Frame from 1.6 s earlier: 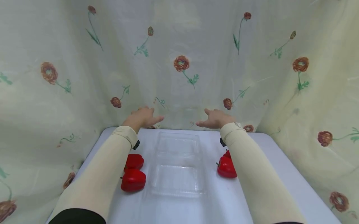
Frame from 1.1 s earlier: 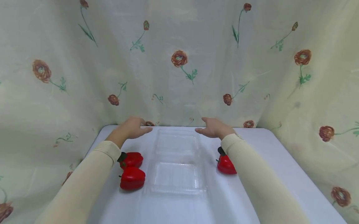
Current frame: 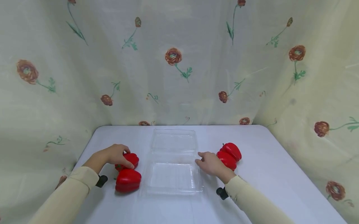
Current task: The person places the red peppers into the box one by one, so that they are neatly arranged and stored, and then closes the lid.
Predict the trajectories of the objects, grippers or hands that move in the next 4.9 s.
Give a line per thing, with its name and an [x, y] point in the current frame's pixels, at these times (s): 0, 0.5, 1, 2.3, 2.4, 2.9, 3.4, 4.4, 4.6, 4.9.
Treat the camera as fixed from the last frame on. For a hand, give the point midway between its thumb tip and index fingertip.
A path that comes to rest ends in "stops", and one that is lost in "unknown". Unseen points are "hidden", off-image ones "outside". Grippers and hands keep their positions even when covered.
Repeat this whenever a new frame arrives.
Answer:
red bell pepper: [129, 161] [130, 160] [140, 150] [164, 164] stops
left hand: [138, 157] [139, 156] [148, 148] [170, 162] [170, 162] [169, 160] [167, 160] [152, 161] [146, 166] [141, 173]

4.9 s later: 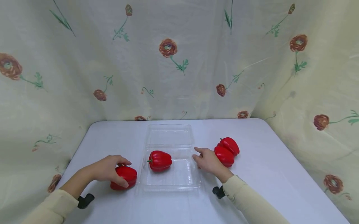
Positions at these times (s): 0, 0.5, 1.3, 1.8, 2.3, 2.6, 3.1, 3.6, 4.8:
red bell pepper: [124, 177] [124, 177] [132, 158] [149, 152] [164, 150] [173, 150] [182, 153] [185, 157] [183, 160]
left hand: [137, 171] [136, 173] [143, 155] [159, 150] [172, 149] [180, 149] [189, 152] [192, 155] [189, 156]

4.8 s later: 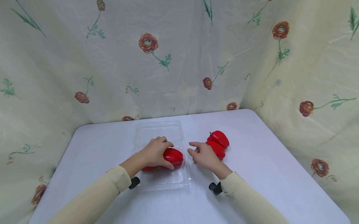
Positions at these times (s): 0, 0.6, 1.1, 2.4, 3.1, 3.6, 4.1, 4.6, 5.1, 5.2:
red bell pepper: [216, 149] [216, 149] [210, 150] [202, 150] [167, 158] [151, 168] [146, 172] stops
left hand: [178, 154] [165, 152] [143, 160] [137, 175] stops
right hand: [192, 145] [210, 141] [211, 147] [202, 147] [168, 155] [152, 164] [146, 170] [145, 172] [147, 170] [147, 170]

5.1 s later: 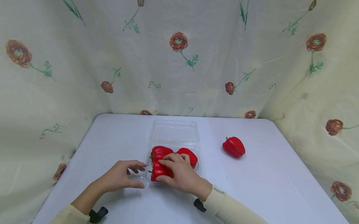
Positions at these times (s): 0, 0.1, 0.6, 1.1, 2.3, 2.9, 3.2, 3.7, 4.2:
red bell pepper: [234, 147] [234, 147] [234, 147] [234, 147] [233, 146] [233, 146] [234, 146] [234, 146] [222, 144]
right hand: [164, 166] [165, 166] [176, 156] [191, 148] [234, 139] [236, 142] [235, 143] [235, 143] [223, 141]

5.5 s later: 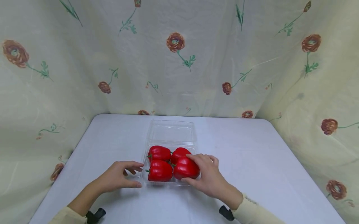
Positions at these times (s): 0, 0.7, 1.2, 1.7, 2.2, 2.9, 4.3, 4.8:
right hand: [188, 165] [187, 166] [185, 169] [182, 171] [185, 165] [196, 141] [198, 134] [199, 131]

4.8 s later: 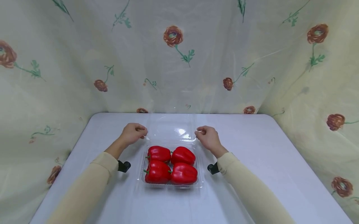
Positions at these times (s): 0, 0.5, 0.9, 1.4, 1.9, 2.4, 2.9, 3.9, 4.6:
clear plastic box with hinged lid: [172, 152] [172, 151] [172, 153] [171, 161] [171, 164] stops
left hand: [153, 129] [151, 130] [150, 136] [148, 144] [147, 158] [148, 160] [148, 162] [148, 165] [148, 165]
right hand: [199, 129] [201, 131] [202, 138] [203, 147] [204, 158] [204, 166] [204, 173] [203, 178] [203, 177]

